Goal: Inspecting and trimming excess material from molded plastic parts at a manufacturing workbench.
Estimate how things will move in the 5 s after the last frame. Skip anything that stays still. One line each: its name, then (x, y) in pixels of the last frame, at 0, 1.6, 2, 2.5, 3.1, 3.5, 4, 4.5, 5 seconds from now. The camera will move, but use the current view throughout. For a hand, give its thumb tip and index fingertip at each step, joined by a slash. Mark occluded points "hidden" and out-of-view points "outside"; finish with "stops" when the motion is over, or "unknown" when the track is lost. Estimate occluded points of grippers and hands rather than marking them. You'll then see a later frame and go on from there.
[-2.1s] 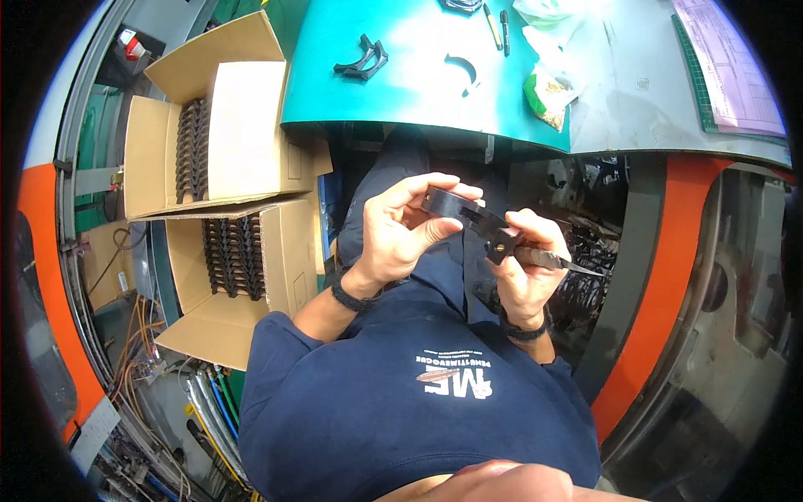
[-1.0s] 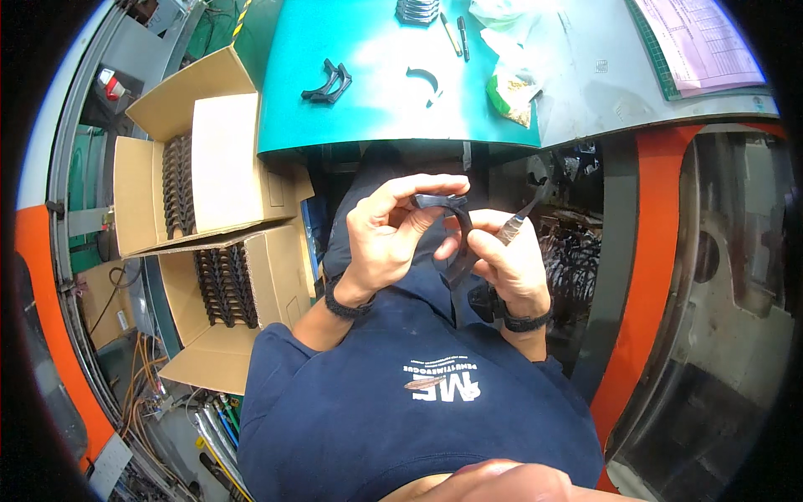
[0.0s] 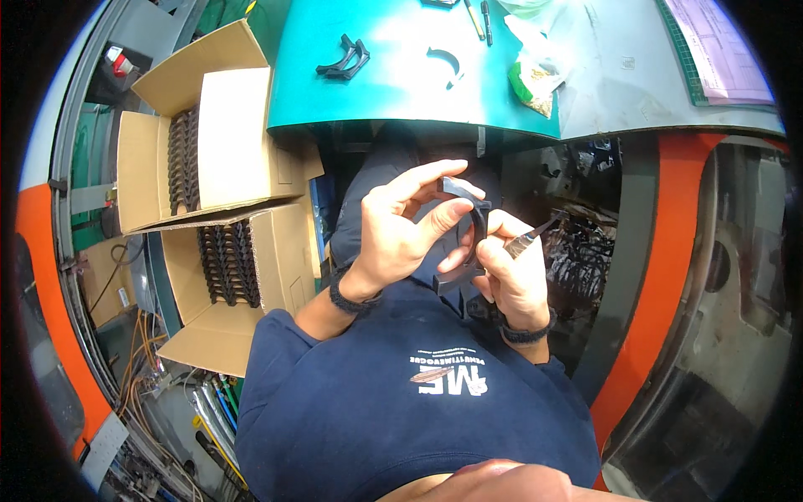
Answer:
trimming knife: (521, 242) (518, 239) (525, 233) (527, 232) (528, 233) (506, 220) (500, 203) (474, 208) (472, 206)
black curved plastic clamp: (478, 228) (482, 207) (454, 211) (453, 213) (461, 219) (457, 190) (427, 194) (411, 207) (411, 205)
left hand: (465, 209)/(463, 166) (424, 227)/(454, 228) (431, 226)/(413, 187) (432, 238)/(408, 196) (437, 232)/(413, 188) (448, 211)/(441, 183) (437, 205)/(432, 204) (442, 207)/(422, 206) (438, 205)/(419, 204)
right hand: (480, 239)/(470, 240) (451, 238)/(472, 225) (470, 226)/(486, 192) (474, 227)/(480, 196) (473, 234)/(483, 208) (460, 206)/(476, 199) (480, 227)/(487, 185) (460, 214)/(485, 195) (460, 213)/(483, 194)

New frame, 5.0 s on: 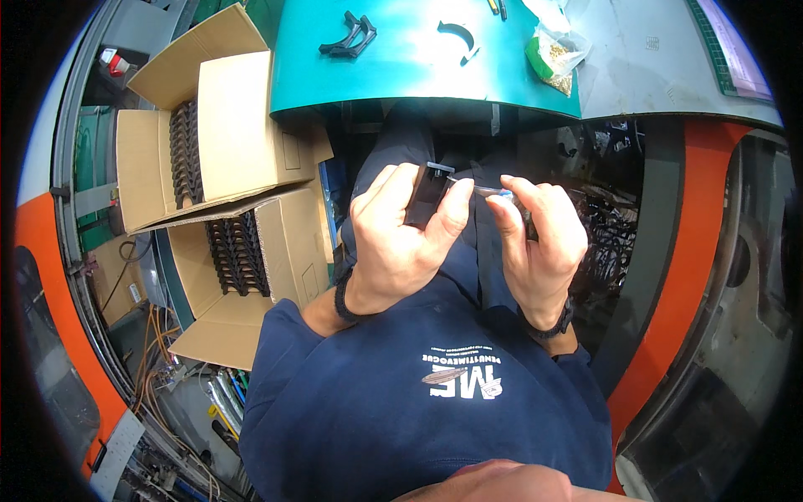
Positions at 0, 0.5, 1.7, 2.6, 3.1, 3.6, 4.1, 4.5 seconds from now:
trimming knife: (498, 193) (507, 189) hidden (583, 178) (581, 203) (577, 240) (569, 205) (554, 225)
black curved plastic clamp: (429, 192) (416, 177) outside outside stops
black curved plastic clamp: (465, 35) (465, 35) (465, 35) (523, 194) (512, 203) (510, 192) (520, 192) (492, 188)
left hand: (460, 192)/(439, 191) (444, 174)/(430, 197) outside (498, 205)/(508, 143) (495, 222)/(485, 141) (489, 206)/(475, 115) (500, 215)/(479, 124) (481, 179)/(484, 146)
right hand: (485, 200)/(510, 181) (505, 196)/(521, 179) (527, 219)/(528, 219) (568, 165)/(545, 163) (598, 193)/(541, 165) (519, 227)/(545, 192) (538, 196)/(527, 173) (550, 222)/(517, 187)

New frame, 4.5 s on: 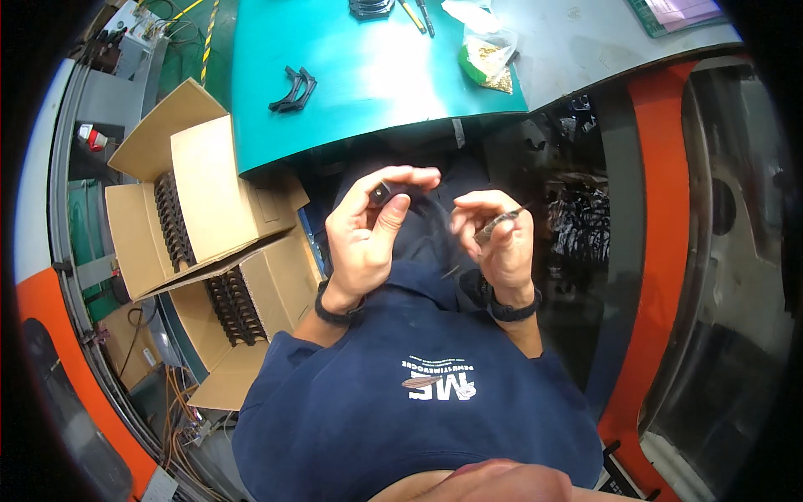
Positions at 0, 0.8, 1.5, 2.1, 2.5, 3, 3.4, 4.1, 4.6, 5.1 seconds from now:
trimming knife: (494, 226) (478, 219) (486, 195) (467, 214) (455, 227) (445, 213) (438, 208) (442, 204) (443, 200) (475, 206)
black curved plastic clamp: (420, 207) (428, 203) (445, 200) (446, 202) (419, 187) (394, 204) (394, 201) (399, 193) (400, 191) (386, 116)
left hand: (412, 201)/(409, 170) (412, 185)/(412, 157) (387, 165)/(417, 157) (407, 197)/(410, 175) (428, 194)/(427, 176) (395, 214)/(407, 206) (400, 207)/(406, 208) (405, 199)/(406, 208) (408, 194)/(410, 203) (378, 109)/(389, 125)
right hand: (486, 224)/(454, 199) (423, 223)/(427, 204) (463, 186)/(443, 195) (472, 184)/(459, 186) (418, 220)/(427, 194) (429, 218)/(448, 200) (421, 212)/(439, 200) (423, 207)/(440, 198) (422, 203)/(441, 193) (481, 211)/(486, 209)

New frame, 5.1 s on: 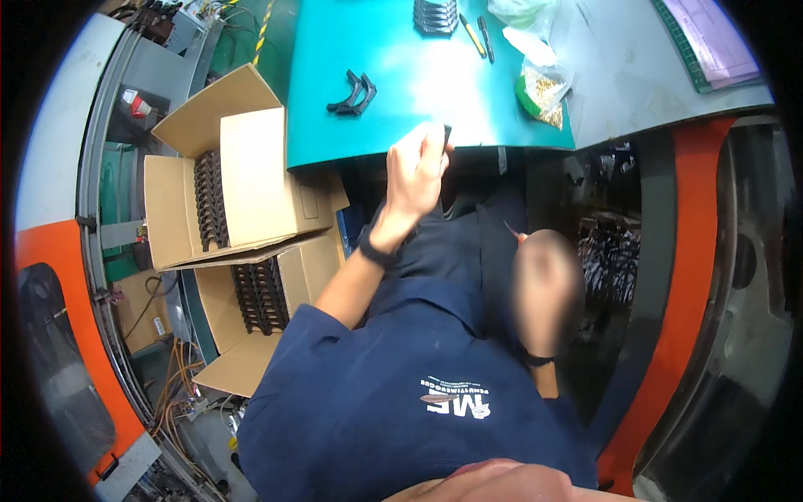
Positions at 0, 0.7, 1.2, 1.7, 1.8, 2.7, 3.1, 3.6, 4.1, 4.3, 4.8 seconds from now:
trimming knife: (517, 235) (508, 232) (502, 231) (507, 230) (522, 226) (549, 261) (555, 271) (554, 280) stops
black curved plastic clamp: (445, 136) (441, 56) (435, 39) stops
black curved plastic clamp: (365, 103) (365, 103) (381, 110) (399, 119) (449, 155) (486, 250) (490, 241) (486, 239) (494, 221) (498, 226) (498, 229)
left hand: (438, 127)/(445, 144) (436, 63)/(438, 57) (373, 63)/(366, 67) (394, 131)/(389, 122) (428, 169)/(427, 156) (466, 272)/(438, 239) (456, 262)/(431, 203) (451, 247)/(438, 197) (456, 249)/(435, 229) (462, 253)/(439, 244) (465, 258)/(443, 246)
right hand: (522, 241)/(527, 239) (517, 241)/(520, 244) (495, 228)/(503, 225) (486, 220)/(492, 214) (488, 212)/(498, 191) (500, 257)/(506, 216) (497, 264)/(511, 223) (493, 271)/(513, 236) (500, 257)/(523, 218) (504, 257)/(522, 224) (503, 258)/(528, 223)

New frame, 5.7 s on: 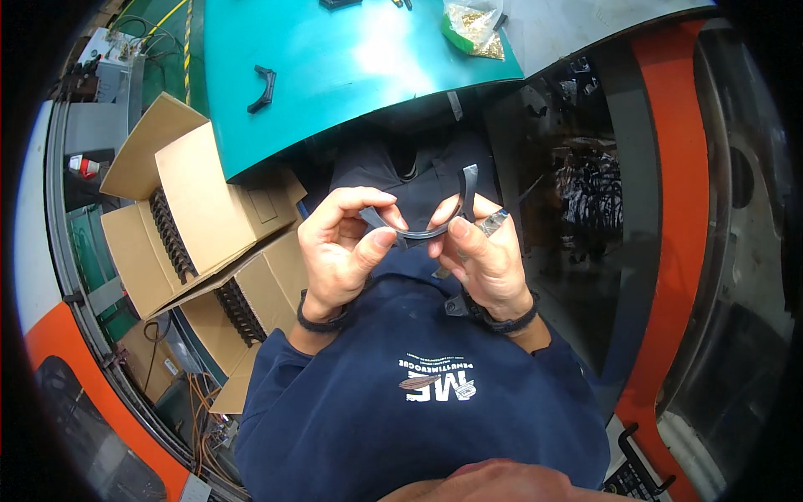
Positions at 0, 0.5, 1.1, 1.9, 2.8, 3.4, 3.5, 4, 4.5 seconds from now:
trimming knife: (492, 223) (490, 227) (511, 219) (508, 223) (510, 207) (501, 199) (500, 199) (487, 204) (530, 231)
black curved plastic clamp: (427, 233) (419, 232) (402, 229) (404, 236) (423, 227) (420, 227) (419, 226) (410, 211) (450, 208)
left hand: (393, 236)/(387, 198) (351, 213)/(373, 193) (359, 219)/(352, 171) (360, 229)/(353, 175) (396, 240)/(381, 201) (392, 234)/(381, 198) (390, 230)/(380, 197) (371, 211)/(362, 179) (268, 111)/(243, 102)
right hand: (452, 220)/(436, 218) (437, 231)/(427, 215) (463, 210)/(455, 163) (458, 209)/(450, 175) (468, 190)/(452, 157) (461, 186)/(447, 162) (457, 187)/(446, 160) (438, 199)/(437, 166) (475, 224)/(482, 192)

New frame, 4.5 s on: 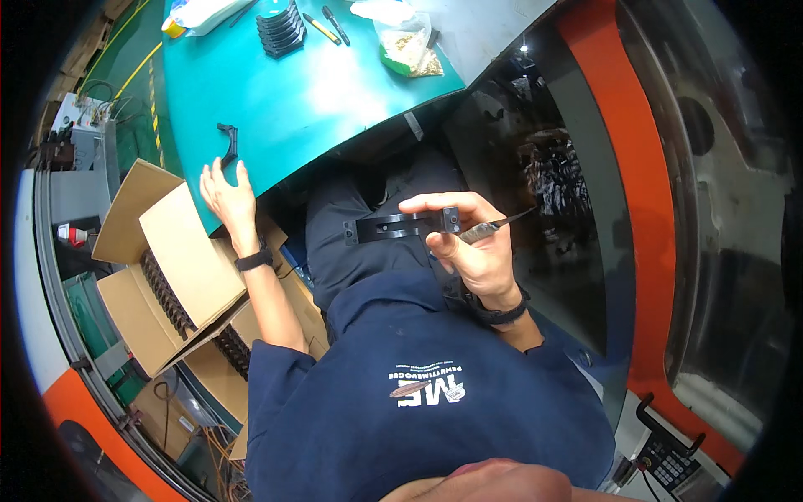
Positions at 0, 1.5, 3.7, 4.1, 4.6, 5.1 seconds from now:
trimming knife: (481, 231) hidden (451, 240) (451, 246) (452, 215) (454, 229)
black curved plastic clamp: (232, 146) (352, 159) (386, 249) (370, 236) (398, 214) (375, 238)
left hand: (236, 163)/(212, 158) (328, 185)/(327, 178) (394, 241)/(381, 209) (376, 235)/(379, 200) (413, 248)/(407, 223) (364, 247)/(382, 227)
right hand: (428, 236)/(428, 205) (529, 272)/(525, 272) (407, 254)/(397, 242) (404, 255)/(406, 230) (429, 205)/(411, 214) (422, 217)/(409, 231)

